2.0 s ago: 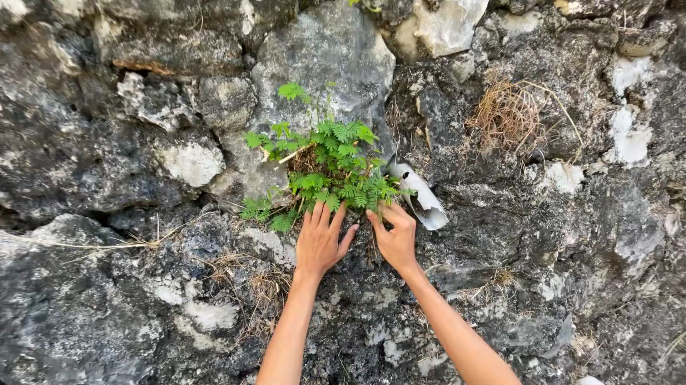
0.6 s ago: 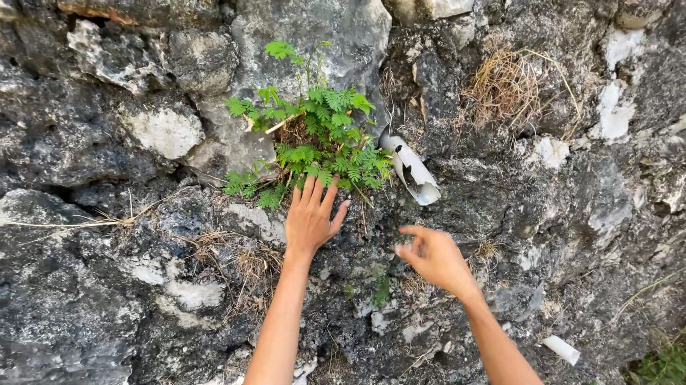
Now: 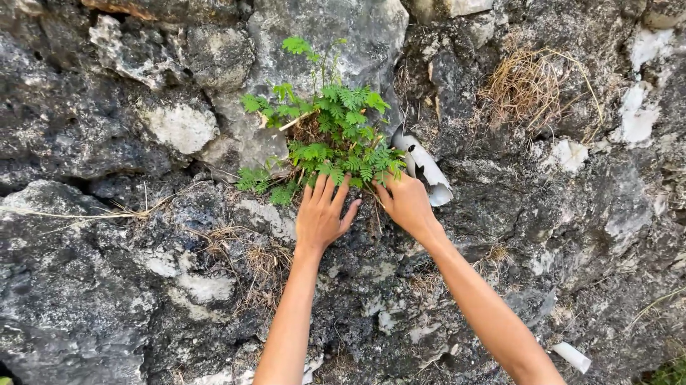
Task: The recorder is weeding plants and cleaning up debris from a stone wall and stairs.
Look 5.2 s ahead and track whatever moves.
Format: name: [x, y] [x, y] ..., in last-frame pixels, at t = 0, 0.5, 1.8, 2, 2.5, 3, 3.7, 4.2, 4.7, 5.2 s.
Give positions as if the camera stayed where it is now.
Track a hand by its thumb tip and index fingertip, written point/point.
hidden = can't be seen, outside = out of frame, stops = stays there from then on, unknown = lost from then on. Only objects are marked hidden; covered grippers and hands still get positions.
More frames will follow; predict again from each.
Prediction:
torn green leafy sprig: [381, 163] [381, 163] [381, 160] [380, 160] [360, 247] hidden hidden hidden hidden hidden
small fern-like frond: hidden hidden hidden hidden hidden [367, 183] [345, 291] outside stops
left hand: [357, 201]/[346, 173] [360, 202]/[347, 173] [352, 204]/[341, 180] [353, 206]/[341, 184] [362, 210]/[353, 178] [364, 210]/[354, 182] [369, 225]/[349, 191] stops
right hand: [376, 185]/[378, 180] [385, 195]/[396, 170] [365, 161]/[369, 157] [366, 165]/[367, 160] [362, 245]/[366, 240] [371, 177]/[377, 177] [358, 217]/[367, 202] [363, 191]/[364, 185] [373, 208]/[376, 213] [363, 195]/[372, 181]

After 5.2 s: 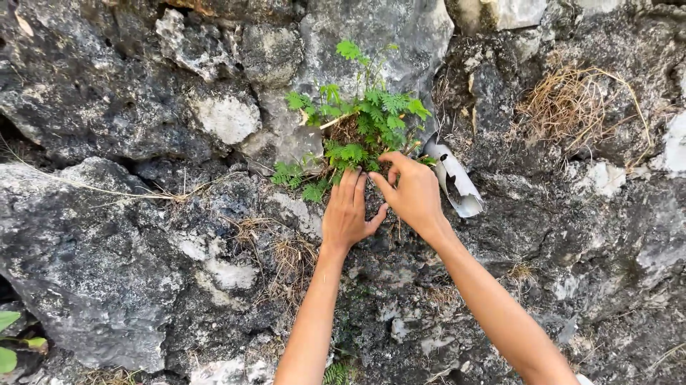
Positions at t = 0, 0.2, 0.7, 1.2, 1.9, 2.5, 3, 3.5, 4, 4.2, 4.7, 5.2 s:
left hand: [384, 205]/[362, 172] [385, 203]/[361, 171] [376, 222]/[358, 175] [380, 210]/[359, 179] [383, 211]/[362, 177] [383, 205]/[359, 177] [382, 203]/[359, 175] [389, 204]/[368, 174] [370, 196]/[363, 171] [367, 191]/[359, 170] [326, 186]/[307, 165] [316, 201]/[310, 172]
right hand: [374, 176]/[383, 162] [377, 171]/[375, 157] [372, 243]/[367, 228] [383, 188]/[381, 179] [378, 225]/[377, 206] [407, 120]/[391, 125] [388, 130]/[388, 130] [392, 196]/[394, 194] [374, 175]/[371, 162] [357, 167]/[360, 148] [358, 177]/[370, 156] [352, 183]/[367, 161]

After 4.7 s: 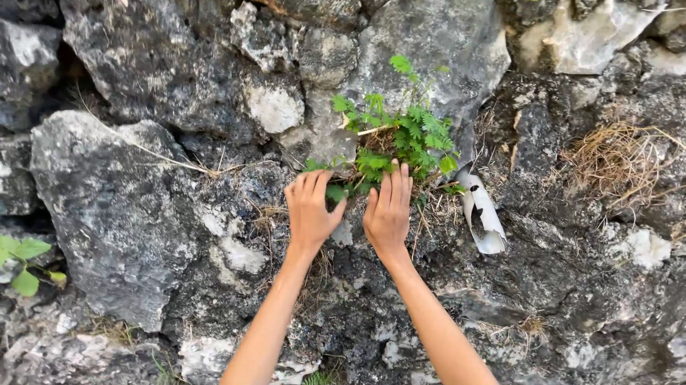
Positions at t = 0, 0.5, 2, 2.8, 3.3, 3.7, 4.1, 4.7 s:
feathery green weed sprig: [372, 164] [372, 164] [379, 170] [373, 189] [360, 187] [311, 266] stops
left hand: [342, 193]/[327, 169] [329, 206]/[328, 177] [391, 180]/[378, 153] [372, 194]/[371, 189] [360, 197]/[361, 170] [374, 177]/[373, 149] [370, 159]/[371, 155] [356, 188]/[355, 183]
right hand: [372, 189]/[387, 170] [366, 193]/[383, 174] [371, 198]/[394, 184] [375, 190]/[390, 182] [376, 196]/[390, 178] [380, 198]/[389, 177] [380, 190]/[393, 163] [378, 190]/[393, 162]

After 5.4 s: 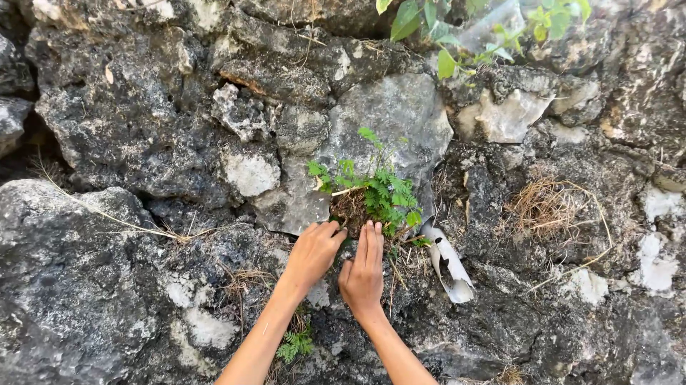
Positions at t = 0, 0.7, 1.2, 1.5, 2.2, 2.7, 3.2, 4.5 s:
left hand: [334, 244]/[343, 232] [339, 224]/[325, 224] [330, 196]/[335, 187] [329, 201]/[325, 196] [336, 216]/[342, 220] [339, 206]/[336, 190] [343, 204]/[357, 194] [358, 182]/[359, 189]
right hand: [356, 259]/[368, 226] [356, 251]/[369, 220] [354, 254]/[366, 224] [349, 253]/[362, 224] [343, 251]/[357, 226] [347, 260]/[358, 232] stops

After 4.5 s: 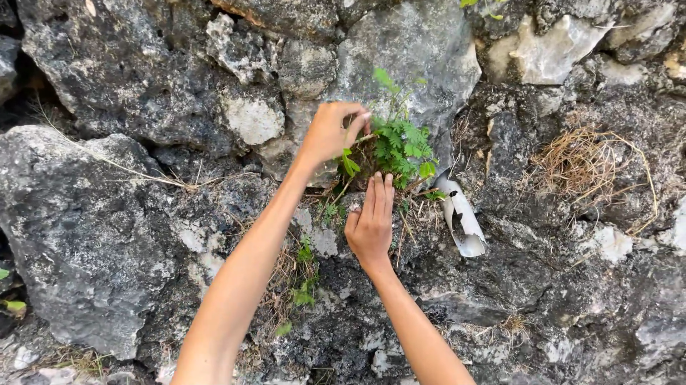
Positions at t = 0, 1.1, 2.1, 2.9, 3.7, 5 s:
left hand: [367, 118]/[368, 126] [392, 114]/[382, 120] [401, 117]/[398, 107] [340, 174]/[339, 164] [389, 150]/[387, 132] [398, 148]/[397, 144]

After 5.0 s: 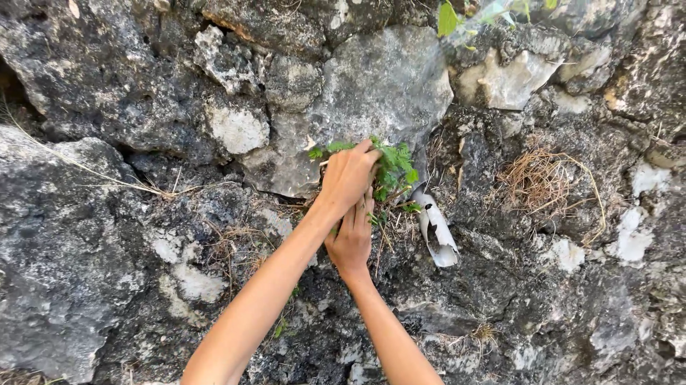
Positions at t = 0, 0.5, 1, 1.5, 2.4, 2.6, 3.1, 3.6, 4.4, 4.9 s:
handful of green weed leaves: hidden hidden [377, 179] [376, 183] [254, 361] hidden hidden hidden hidden hidden
left hand: [372, 166]/[371, 162] [366, 177]/[362, 178] [325, 188]/[331, 166] [367, 184]/[373, 178] [254, 373]/[249, 370] outside outside outside outside outside
right hand: [334, 213]/[355, 190] [328, 212]/[355, 189] [335, 215]/[352, 185] [321, 224]/[353, 200] [324, 242]/[335, 214] [320, 256]/[323, 230] outside outside outside outside

